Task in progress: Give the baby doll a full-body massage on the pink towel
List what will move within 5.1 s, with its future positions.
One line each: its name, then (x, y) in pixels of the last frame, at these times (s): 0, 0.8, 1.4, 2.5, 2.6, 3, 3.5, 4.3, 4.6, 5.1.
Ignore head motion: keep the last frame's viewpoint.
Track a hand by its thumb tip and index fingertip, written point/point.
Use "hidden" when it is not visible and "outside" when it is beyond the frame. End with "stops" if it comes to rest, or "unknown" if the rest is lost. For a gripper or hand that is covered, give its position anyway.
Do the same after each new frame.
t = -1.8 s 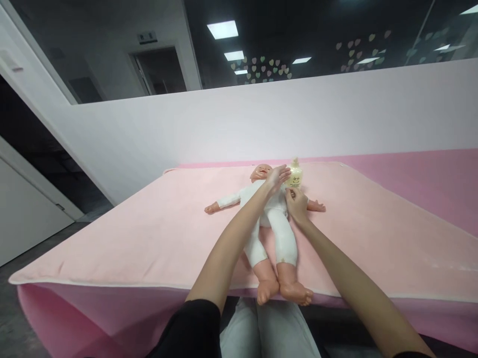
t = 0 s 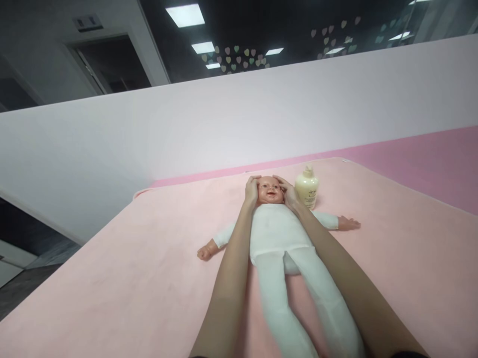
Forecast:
right hand: (277, 183)/(272, 176) (273, 181)/(271, 176) (273, 182)/(272, 176) (275, 183)/(271, 176) (276, 181)/(270, 175) (268, 200)/(276, 176) (272, 191)/(274, 178) (269, 196)/(273, 178) (270, 192)/(273, 178) (273, 189)/(272, 178)

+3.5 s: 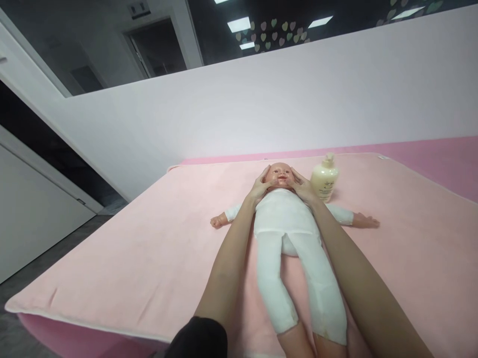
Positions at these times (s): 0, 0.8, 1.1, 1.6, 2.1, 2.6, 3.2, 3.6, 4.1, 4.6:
right hand: (285, 178)/(291, 167) (281, 183)/(290, 167) (283, 180)/(290, 167) (286, 176)/(289, 167) (282, 183)/(289, 168) (283, 181)/(289, 167) (288, 174)/(289, 166) (286, 177)/(288, 167) (286, 177)/(289, 167) (293, 172)/(289, 167)

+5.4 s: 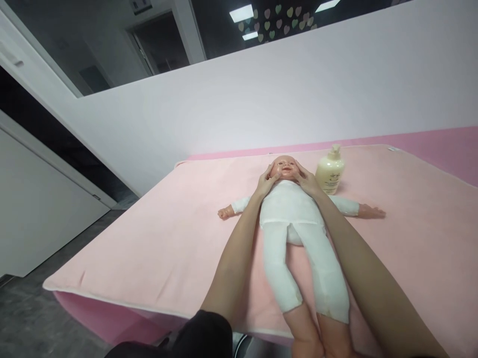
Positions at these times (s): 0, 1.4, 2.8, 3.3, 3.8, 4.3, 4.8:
right hand: (291, 171)/(294, 160) (296, 166)/(295, 161) (298, 166)/(297, 161) (287, 174)/(296, 161) (295, 168)/(294, 161) (325, 128)/(315, 127) (346, 138)/(329, 146)

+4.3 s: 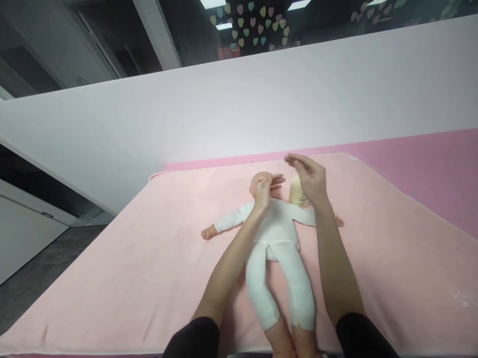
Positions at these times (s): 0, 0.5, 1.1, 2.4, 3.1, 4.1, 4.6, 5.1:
left hand: (269, 173)/(281, 174) (288, 168)/(307, 174) (281, 235)/(284, 217) (281, 240)/(291, 239) (257, 215)/(262, 209) (279, 238)/(290, 230) (262, 216)/(264, 203) (258, 214)/(247, 205)
right hand: (294, 163)/(286, 158) (312, 166)/(299, 169) (310, 161)/(298, 159) (281, 207)/(275, 201) (268, 232)/(257, 236) (284, 209)/(278, 203) (268, 227)/(261, 230) (274, 216)/(283, 203)

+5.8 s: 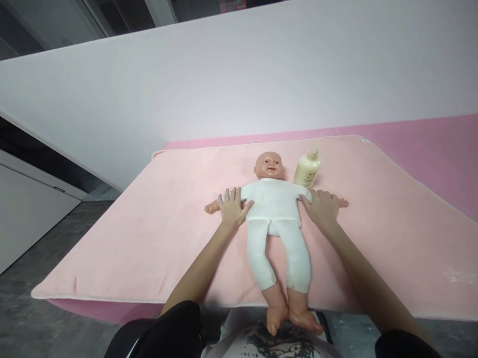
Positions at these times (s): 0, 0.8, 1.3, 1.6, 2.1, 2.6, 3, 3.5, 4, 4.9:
left hand: (251, 201)/(240, 188) (235, 197)/(229, 189) (218, 197)/(216, 194) (212, 200)/(210, 196) (201, 200)/(197, 193) (203, 204)/(203, 198) stops
right hand: (303, 195)/(312, 194) (328, 188)/(331, 187) (335, 188)/(338, 186) (336, 188)/(338, 186) (345, 192)/(345, 188) stops

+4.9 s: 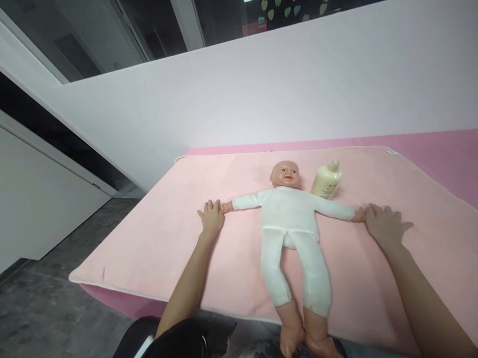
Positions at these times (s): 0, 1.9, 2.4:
left hand: (219, 210)/(219, 202) (230, 200)/(237, 200) (249, 196)/(251, 195)
right hand: (371, 207)/(368, 206) (326, 211)/(335, 198) unknown

